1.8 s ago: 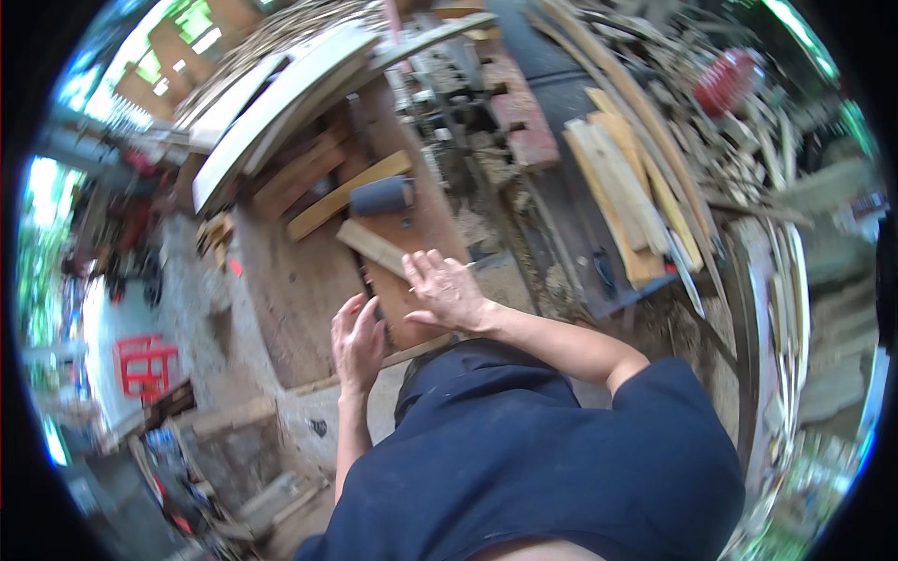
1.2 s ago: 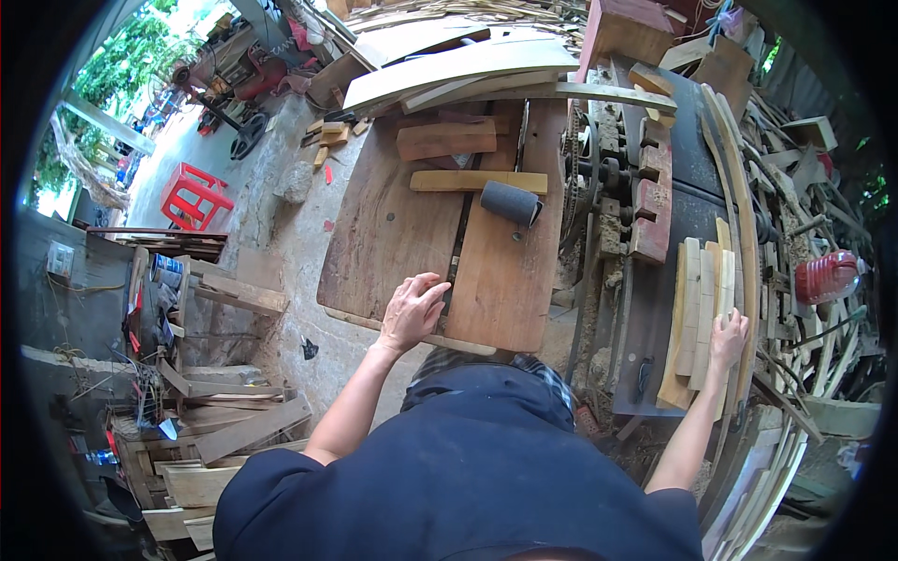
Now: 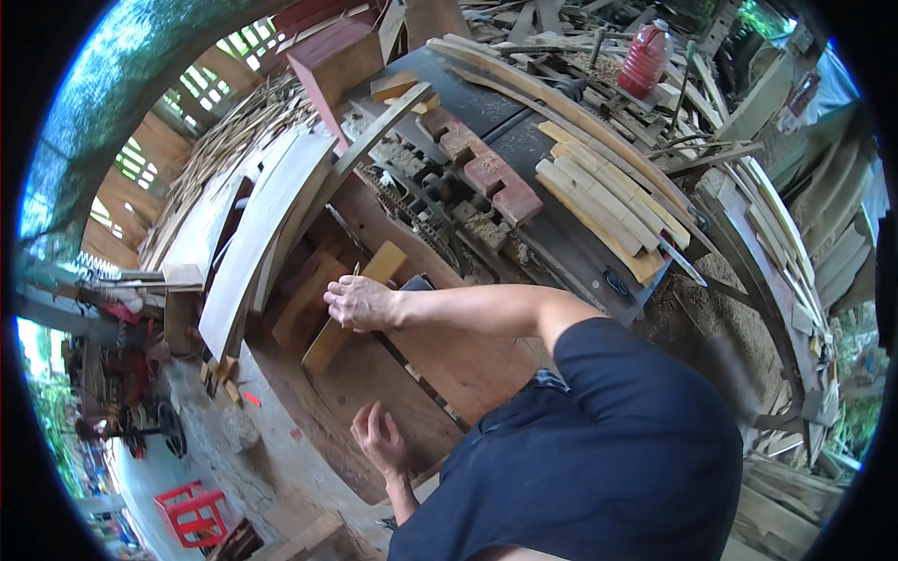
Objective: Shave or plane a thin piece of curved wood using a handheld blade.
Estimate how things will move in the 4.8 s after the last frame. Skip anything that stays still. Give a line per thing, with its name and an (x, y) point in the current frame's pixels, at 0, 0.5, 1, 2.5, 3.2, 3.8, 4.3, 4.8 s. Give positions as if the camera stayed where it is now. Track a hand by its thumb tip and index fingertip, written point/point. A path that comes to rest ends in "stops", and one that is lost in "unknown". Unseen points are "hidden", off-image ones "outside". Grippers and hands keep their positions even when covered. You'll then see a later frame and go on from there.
yellow wooden slat: (355, 306) (596, 159) (589, 166) (603, 167) stops
long curved wood strip with a pointed end: (575, 115) (575, 115) (575, 115) (578, 111) (575, 103) (447, 365) (439, 366) (395, 293)
left hand: (388, 417)/(380, 405) (380, 405)/(373, 393) (378, 391)/(369, 382) (436, 346)/(427, 322) (434, 342)/(424, 322) (461, 413)/(448, 396) (399, 444)/(390, 432) (362, 395)/(354, 385)
right hand: (347, 318)/(340, 309) (594, 174)/(608, 166) (543, 165)/(544, 150) (605, 150)/(610, 147) (615, 127)/(606, 109) (512, 311)/(478, 315) (434, 349)/(416, 323) (579, 288)/(579, 285)

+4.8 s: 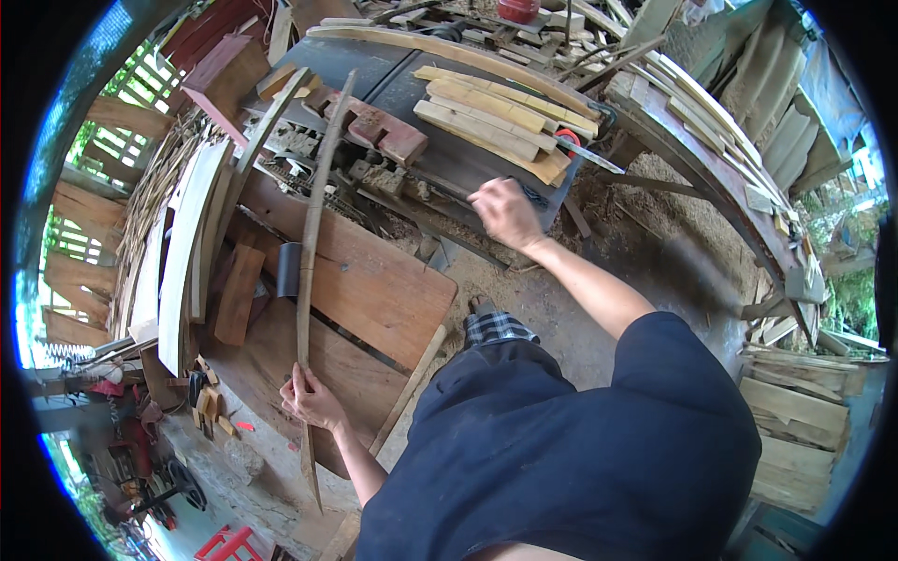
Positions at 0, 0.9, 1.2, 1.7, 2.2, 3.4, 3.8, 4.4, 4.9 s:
long curved wood strip with a pointed end: (307, 266) (316, 326) (314, 369) (328, 405) (326, 416) (326, 408) stops
thin dark hand saw blade: (484, 177) (495, 165) (422, 225) (325, 389) (325, 429) (334, 454) (339, 455) (340, 453) (332, 452)
left hand: (307, 373)/(296, 366) (340, 392)/(328, 387) (338, 426)/(314, 422) (348, 485)/(356, 485) (342, 494)/(361, 495) (341, 455)/(337, 456) (334, 452)/(333, 454) (330, 452)/(329, 452) (325, 449)/(326, 450)
right hand: (476, 204)/(477, 201) (536, 192)/(534, 191) (454, 251)/(448, 236) (379, 385)/(377, 375) (376, 422)/(383, 414) (383, 446)/(389, 439) (390, 448)/(395, 441) (394, 441)/(396, 436) (383, 438)/(382, 435)

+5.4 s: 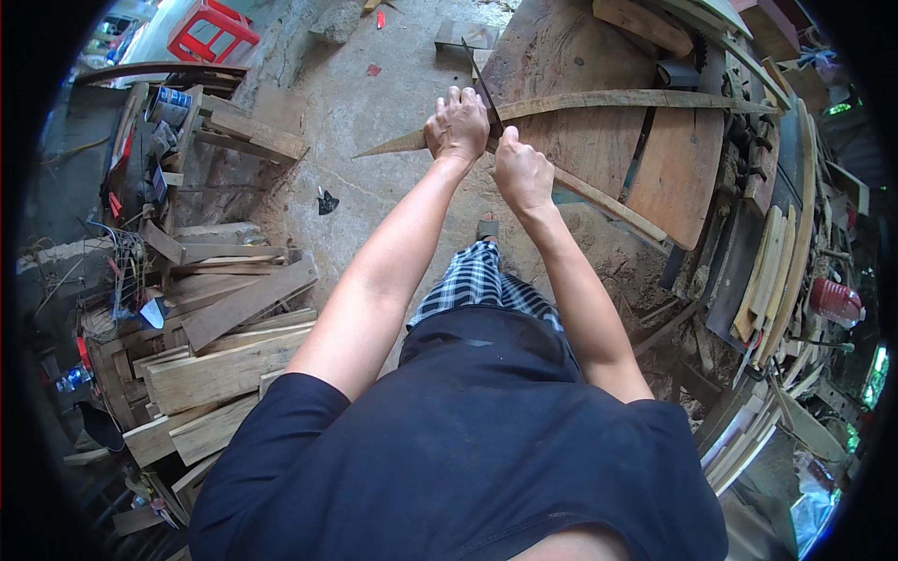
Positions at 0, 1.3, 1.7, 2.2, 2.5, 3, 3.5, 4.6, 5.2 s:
long curved wood strip with a pointed end: (568, 101) (568, 100) (563, 96) (579, 98) (600, 102) (627, 101) (631, 106) (664, 94) (594, 2)
thin dark hand saw blade: (484, 93) (489, 104) (488, 108) (497, 147) (498, 163) (522, 150) (691, 161) (673, 189) (673, 189)
reddish notched wooden block: (762, 165) (762, 165) (762, 165) (762, 165) (762, 165) (762, 165) (762, 165) (753, 150) (656, 89)
left hand: (477, 98)/(467, 99) (472, 99)/(462, 101) (472, 96)/(463, 97) (465, 101)/(455, 101) (461, 103)/(452, 107) (488, 129)/(486, 114) (488, 152)/(492, 129) (552, 199)/(554, 165) (471, 144)/(464, 110)
right hand: (511, 155)/(511, 151) (515, 173)/(518, 163) (517, 175)/(518, 167) (518, 210)/(528, 215) (516, 212)/(522, 214) (541, 219)/(550, 220) (669, 211)/(670, 218) (744, 150)/(761, 156) (685, 162)/(694, 93)

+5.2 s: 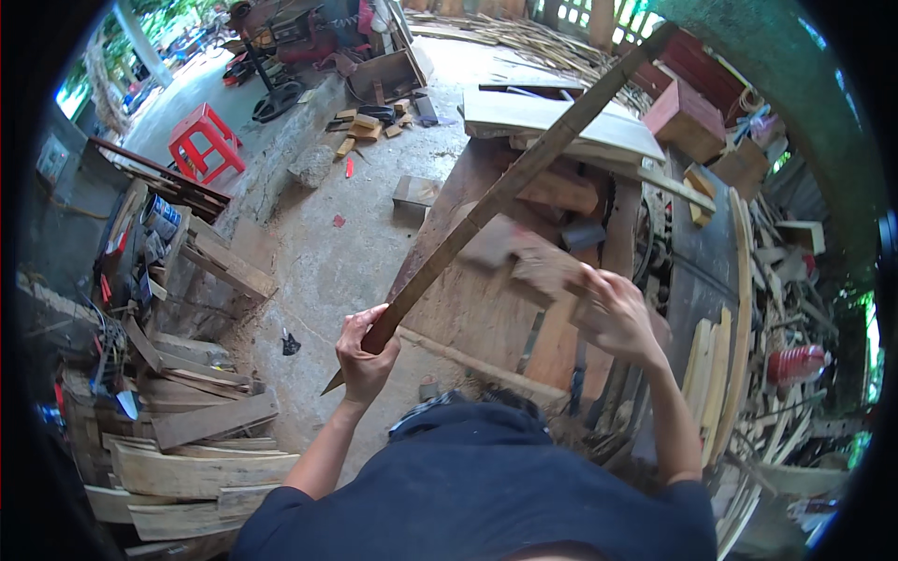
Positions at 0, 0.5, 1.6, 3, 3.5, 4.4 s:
long curved wood strip with a pointed end: (498, 196) (453, 255) (482, 258) (490, 251) (490, 253) hidden
thin dark hand saw blade: (578, 367) (578, 367) (609, 331) (430, 287) (429, 294) (430, 305)
reddish notched wooden block: (550, 273) (452, 287) (464, 300) stops
left hand: (391, 337)/(385, 311) (355, 360)/(349, 339) (415, 305)/(403, 279) (414, 268)/(407, 279) (410, 266)/(401, 277) unknown
right hand: (584, 331)/(589, 267) (500, 291)/(481, 258) (588, 383)/(584, 379) (461, 342)/(463, 339) (453, 344)/(454, 342) (451, 353)/(454, 354)

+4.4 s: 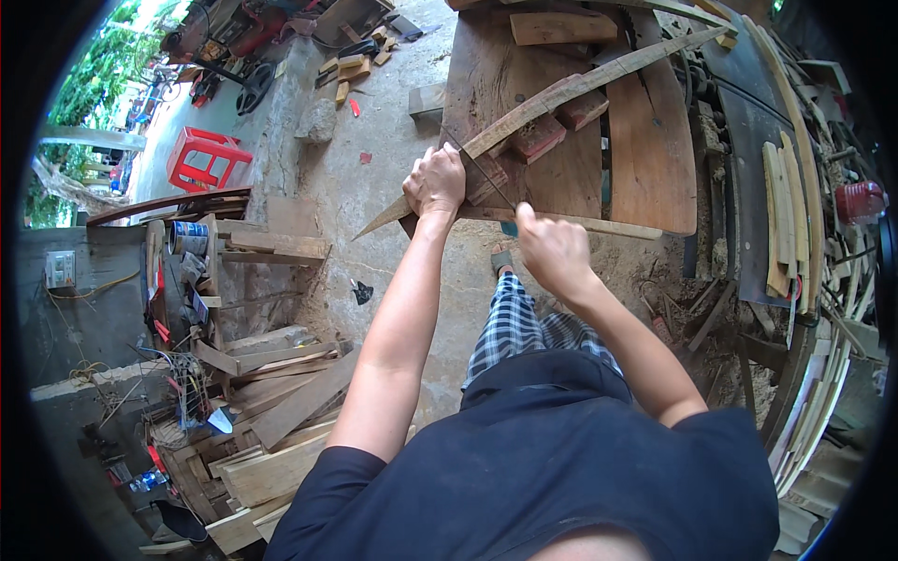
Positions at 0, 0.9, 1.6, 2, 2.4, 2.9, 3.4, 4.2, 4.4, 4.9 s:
thin dark hand saw blade: (484, 174) (484, 173) (486, 175) (481, 172) (480, 165) (485, 177) (486, 177) (474, 154) (480, 165) (490, 179)
right hand: (525, 220)/(528, 220) (530, 221)/(528, 219) (530, 226)/(530, 223) (527, 224)/(527, 220) (517, 209)/(518, 205) (533, 230)/(533, 227) (530, 230)/(531, 226) (501, 185)/(502, 182) (515, 209)/(516, 205) (525, 220)/(526, 219)

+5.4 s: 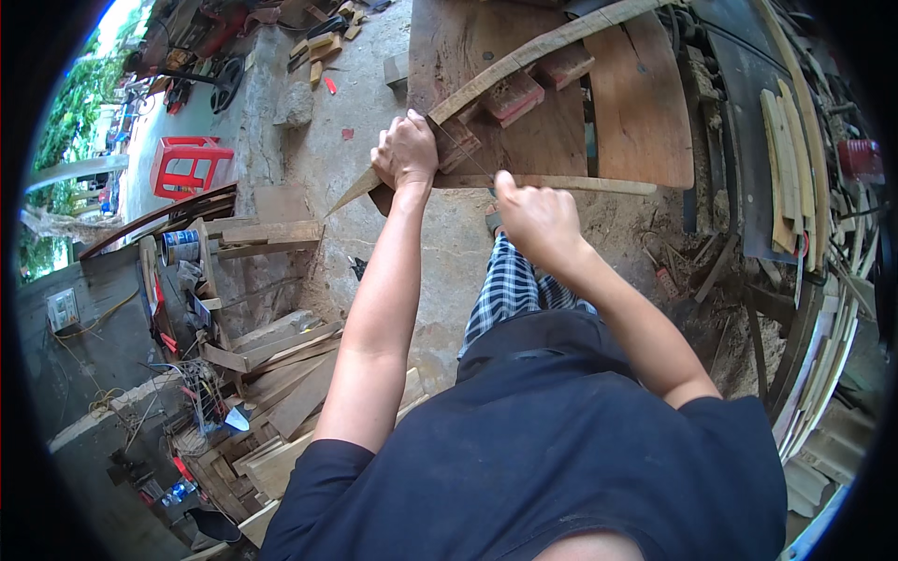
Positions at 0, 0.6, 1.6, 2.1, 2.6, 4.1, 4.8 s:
thin dark hand saw blade: (464, 151) (445, 124) (448, 138) (455, 140) (458, 141) (438, 125) (449, 128)
right hand: (509, 194)/(510, 191) (478, 151)/(479, 146) (491, 172)/(491, 169) (509, 190)/(509, 186) (500, 179)/(501, 176) (477, 154)/(478, 151) (494, 173)/(498, 168)

